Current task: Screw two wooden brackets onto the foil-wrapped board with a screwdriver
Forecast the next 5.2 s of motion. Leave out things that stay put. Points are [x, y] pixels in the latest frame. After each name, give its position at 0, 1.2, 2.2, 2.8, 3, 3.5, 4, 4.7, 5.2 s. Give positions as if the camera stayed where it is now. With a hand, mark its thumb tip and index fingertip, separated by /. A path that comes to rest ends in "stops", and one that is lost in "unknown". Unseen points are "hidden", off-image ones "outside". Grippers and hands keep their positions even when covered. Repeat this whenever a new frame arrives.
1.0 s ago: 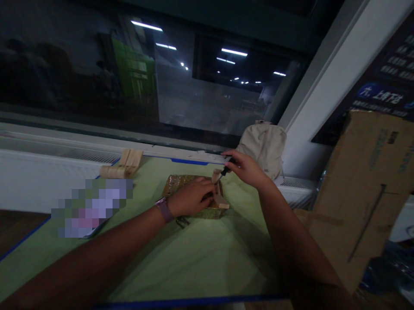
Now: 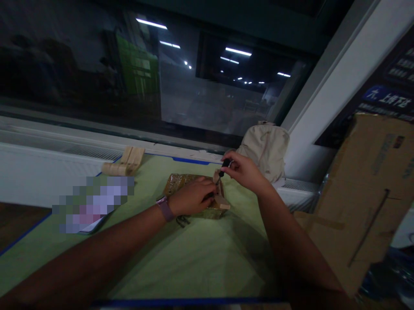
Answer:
right hand: [221, 169]/[221, 163] [218, 163]/[219, 161] [234, 168]/[231, 167] [223, 164]/[218, 162] [221, 167]/[218, 158] [223, 162]/[214, 156] [225, 161]/[226, 166] [224, 163]/[221, 156] [218, 167]/[218, 158]

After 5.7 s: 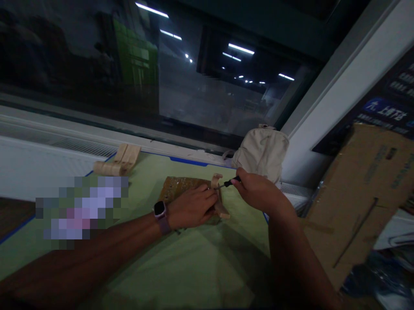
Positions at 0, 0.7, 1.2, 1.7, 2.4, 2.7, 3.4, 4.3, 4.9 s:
black-handled screwdriver: [230, 182] [226, 173] [230, 176] [224, 174] [223, 175] [223, 175] [223, 180] [219, 177] [225, 177]
right hand: [232, 181]/[234, 180] [222, 169]/[223, 166] [228, 177]/[231, 171] [222, 172]/[220, 164] [224, 162]/[219, 157] [229, 158]/[223, 162] [234, 157]/[229, 171] [217, 167]/[214, 165] [223, 165]/[225, 172]

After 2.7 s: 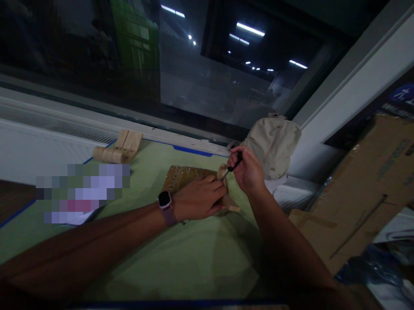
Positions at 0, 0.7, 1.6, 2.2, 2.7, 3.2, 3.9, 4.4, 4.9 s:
right hand: [241, 147]/[233, 152] [247, 145]/[239, 162] [226, 157]/[222, 155] [232, 155]/[233, 163] [230, 158]/[230, 154] [233, 164]/[229, 162] [238, 158]/[228, 149] [235, 157]/[238, 164] [227, 168]/[228, 164]

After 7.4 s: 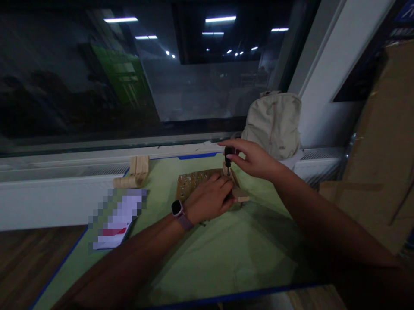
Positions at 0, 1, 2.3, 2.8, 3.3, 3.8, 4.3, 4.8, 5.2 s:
black-handled screwdriver: [228, 158] [233, 157] [239, 163] [237, 162] [240, 161] [238, 161] [238, 163] [236, 161] [235, 160]
right hand: [230, 155]/[217, 146] [227, 151]/[230, 149] [238, 160]/[242, 154] [235, 152]/[240, 152] [235, 149]/[246, 152] [237, 149]/[244, 149] [238, 158]/[240, 154] [231, 155]/[236, 149] [232, 163]/[228, 153]

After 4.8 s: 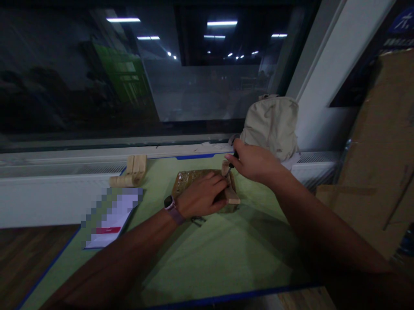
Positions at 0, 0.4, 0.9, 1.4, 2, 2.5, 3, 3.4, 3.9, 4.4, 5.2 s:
black-handled screwdriver: [233, 162] [231, 161] [236, 161] [233, 161] [232, 162] [235, 162] [230, 160] [230, 162] [228, 162] [223, 159] [226, 161]
right hand: [228, 156]/[233, 151] [228, 164]/[225, 155] [229, 155]/[239, 154] [229, 161]/[229, 157] [226, 160]/[228, 156] [235, 158]/[234, 157] [224, 158]/[225, 150] [224, 152]/[230, 152] [217, 162]/[219, 156] [219, 157]/[212, 143] [228, 154]/[216, 150]

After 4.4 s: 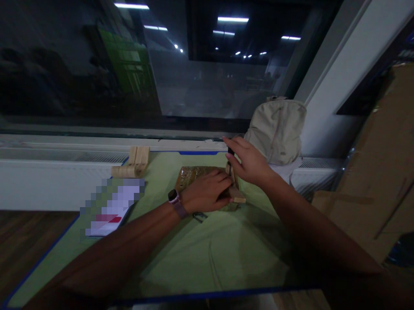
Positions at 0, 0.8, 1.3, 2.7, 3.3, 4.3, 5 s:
black-handled screwdriver: [230, 157] [233, 159] [237, 157] [233, 158] [234, 156] [239, 164] [237, 160]
right hand: [227, 154]/[220, 139] [236, 152]/[223, 147] [232, 152]/[235, 148] [230, 156]/[225, 144] [231, 153]/[231, 145] [236, 150]/[240, 153] [229, 153]/[233, 153]

